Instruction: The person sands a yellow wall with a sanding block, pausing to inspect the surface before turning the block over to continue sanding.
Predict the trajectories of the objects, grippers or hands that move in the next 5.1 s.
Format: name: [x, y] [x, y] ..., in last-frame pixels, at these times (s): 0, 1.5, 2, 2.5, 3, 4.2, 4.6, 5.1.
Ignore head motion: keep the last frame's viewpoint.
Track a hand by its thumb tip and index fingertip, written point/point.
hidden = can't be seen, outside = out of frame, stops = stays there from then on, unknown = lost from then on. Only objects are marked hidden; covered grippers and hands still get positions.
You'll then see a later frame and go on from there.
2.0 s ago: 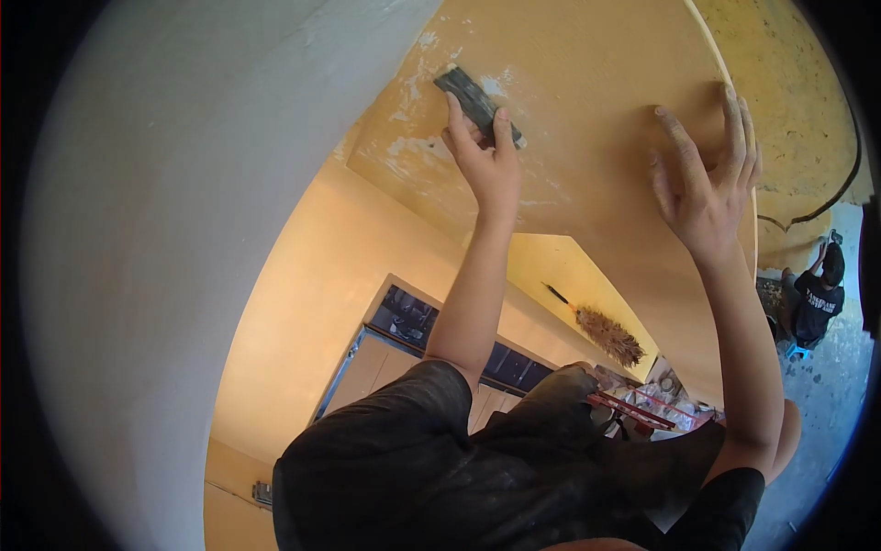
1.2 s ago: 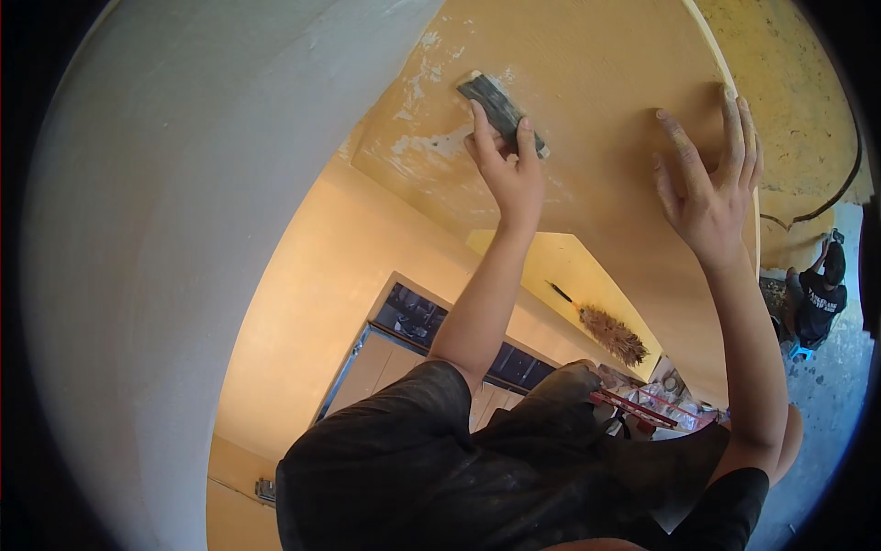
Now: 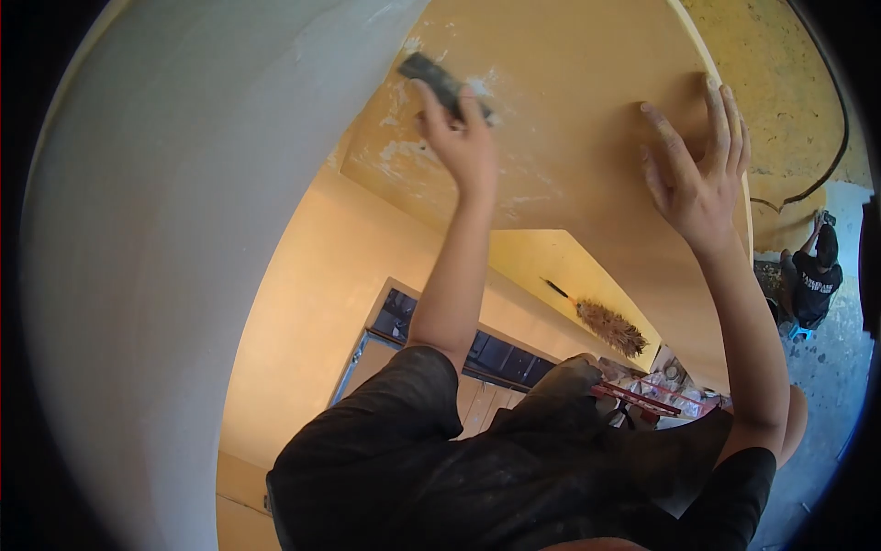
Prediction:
dark gray sanding block: [446, 88] [458, 89] [502, 116] [500, 97] [458, 96] [448, 77] [465, 87] [491, 114]
left hand: [472, 96]/[418, 89] [484, 94]/[428, 82] [528, 123]/[471, 103] [531, 110]/[469, 92] [500, 104]/[444, 84] [472, 84]/[420, 72] [482, 97]/[429, 84] [516, 120]/[465, 94]

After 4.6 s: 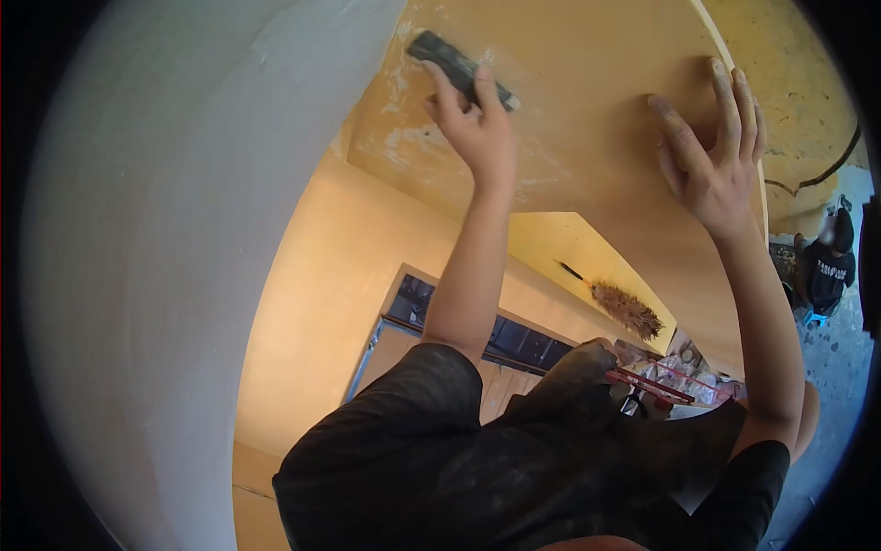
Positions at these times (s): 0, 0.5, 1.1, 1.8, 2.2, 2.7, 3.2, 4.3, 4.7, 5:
dark gray sanding block: [461, 70] [490, 97] [471, 86] [516, 156] [520, 158] [464, 104] [433, 74] [504, 114] [502, 126] [495, 123]
left hand: [478, 79]/[424, 70] [516, 102]/[461, 78] [498, 98]/[441, 77] [537, 166]/[486, 141] [542, 168]/[492, 143] [487, 108]/[433, 95] [457, 72]/[404, 66] [521, 122]/[467, 95] [517, 135]/[469, 110] [511, 130]/[460, 106]
right hand: [670, 134]/[658, 103] [671, 135]/[657, 105] [672, 133]/[658, 101] [671, 131]/[654, 101] [672, 143]/[665, 113] [675, 141]/[665, 109] [671, 135]/[657, 104] [664, 152]/[667, 121] [667, 153]/[658, 119] [663, 153]/[669, 124]

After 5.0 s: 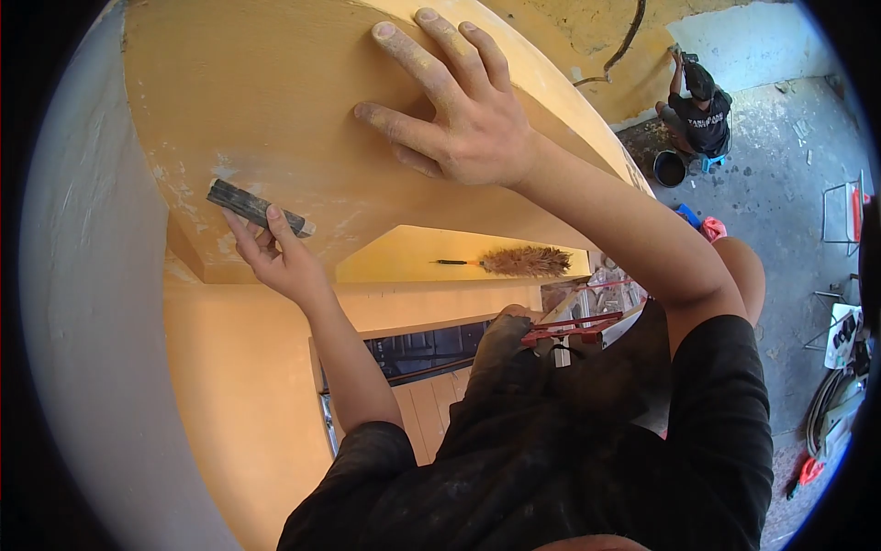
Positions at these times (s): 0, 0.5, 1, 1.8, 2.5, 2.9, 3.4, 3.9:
dark gray sanding block: [260, 209] [224, 220] [218, 216] [233, 208] [240, 195] [226, 182] [267, 199] [293, 220]
left hand: [272, 209]/[229, 211] [232, 213]/[199, 225] [224, 207]/[194, 222] [248, 204]/[212, 217] [251, 196]/[213, 205] [247, 173]/[203, 183] [279, 202]/[236, 202] [307, 220]/[268, 214]
right hand: [403, 144]/[380, 118] [413, 138]/[372, 122] [405, 142]/[381, 121] [396, 129]/[357, 111] [392, 127]/[359, 110] [391, 132]/[361, 110] [410, 149]/[377, 123] [403, 140]/[385, 111]

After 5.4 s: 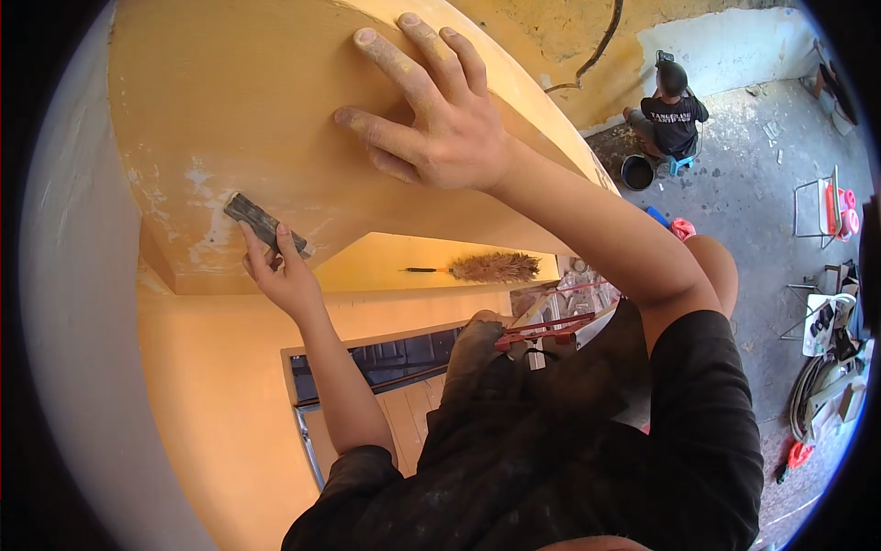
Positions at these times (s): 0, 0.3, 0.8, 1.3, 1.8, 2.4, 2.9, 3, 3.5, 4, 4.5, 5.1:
dark gray sanding block: [267, 226] [267, 225] [268, 224] [268, 225] [268, 224] [265, 227] [248, 229] [227, 221] [217, 195] [212, 189] [208, 192] [223, 218]
left hand: [283, 226]/[244, 219] [284, 224]/[245, 219] [284, 225]/[245, 219] [283, 224]/[246, 219] [284, 224]/[246, 219] [280, 226]/[243, 225] [265, 228]/[217, 244] [240, 218]/[201, 231] [231, 197]/[192, 204] [225, 184]/[184, 193] [214, 191]/[183, 194] [227, 218]/[198, 214]
right hand: [377, 145]/[359, 122] [378, 145]/[359, 124] [377, 147]/[357, 126] [375, 144]/[356, 123] [372, 145]/[354, 124] [382, 144]/[362, 120] [369, 130]/[340, 113] [369, 130]/[341, 113] [374, 131]/[346, 113] [373, 130]/[343, 113] [378, 150]/[362, 127] [378, 144]/[357, 115]

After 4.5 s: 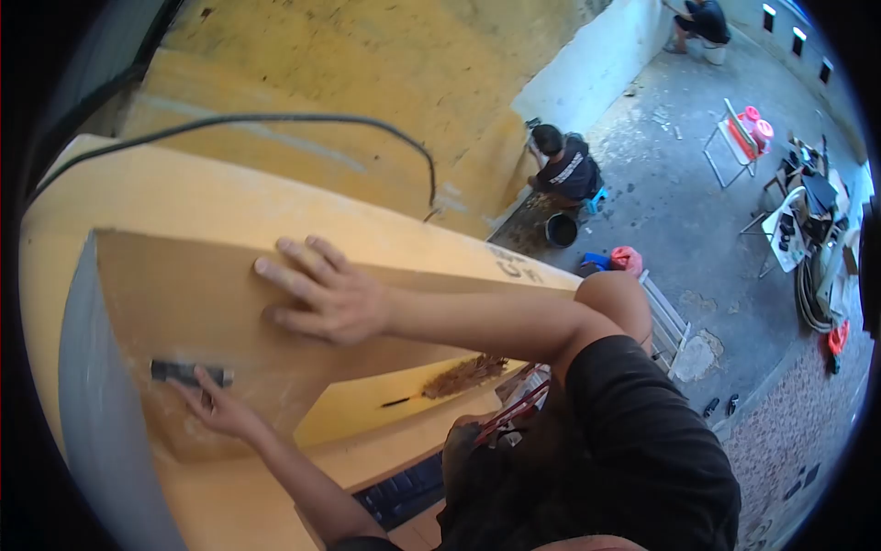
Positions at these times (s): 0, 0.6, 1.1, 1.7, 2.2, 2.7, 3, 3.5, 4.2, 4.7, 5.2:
dark gray sanding block: [191, 373] [208, 392] [238, 401] [245, 416] [262, 435] [279, 442] [279, 447] [262, 427] [259, 426] [258, 422] [266, 394]
left hand: [196, 372]/[172, 375] [211, 392]/[187, 391] [247, 401]/[220, 399] [266, 414]/[229, 413] [260, 441]/[250, 407] [281, 456]/[273, 417] [282, 466]/[282, 424] [287, 442]/[241, 428] [289, 442]/[238, 433] [287, 436]/[238, 423] [296, 413]/[249, 394]
right hand: [298, 327]/[283, 314] [297, 323]/[276, 308] [300, 318]/[279, 304] [281, 311]/[258, 307] [307, 471]/[225, 434] [327, 477]/[232, 454] [329, 475]/[234, 465] [268, 436]/[242, 391] [263, 433]/[243, 410] [262, 431]/[237, 392] [259, 319]/[225, 291]

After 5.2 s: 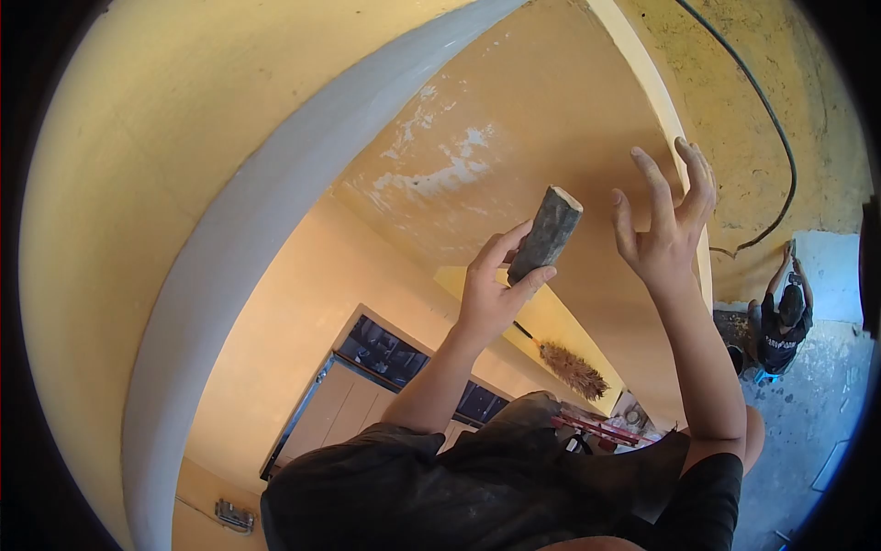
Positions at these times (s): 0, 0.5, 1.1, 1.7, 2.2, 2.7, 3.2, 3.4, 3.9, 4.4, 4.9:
dark gray sanding block: [545, 237] [544, 234] [525, 226] [506, 197] [485, 193] [470, 186] [465, 151] [450, 130] [463, 145] [468, 149] [435, 151]
left hand: [549, 273]/[532, 221] [550, 256]/[530, 216] [535, 250]/[515, 210] [520, 217]/[497, 181] [500, 209]/[473, 183] [485, 196]/[460, 176] [482, 162]/[450, 142] [467, 139]/[432, 125] [479, 151]/[439, 135] [485, 154]/[443, 138] [447, 156]/[412, 146]
right hand: [624, 194]/[638, 154] [623, 196]/[624, 164] [626, 197]/[620, 167] [629, 209]/[626, 172] stops

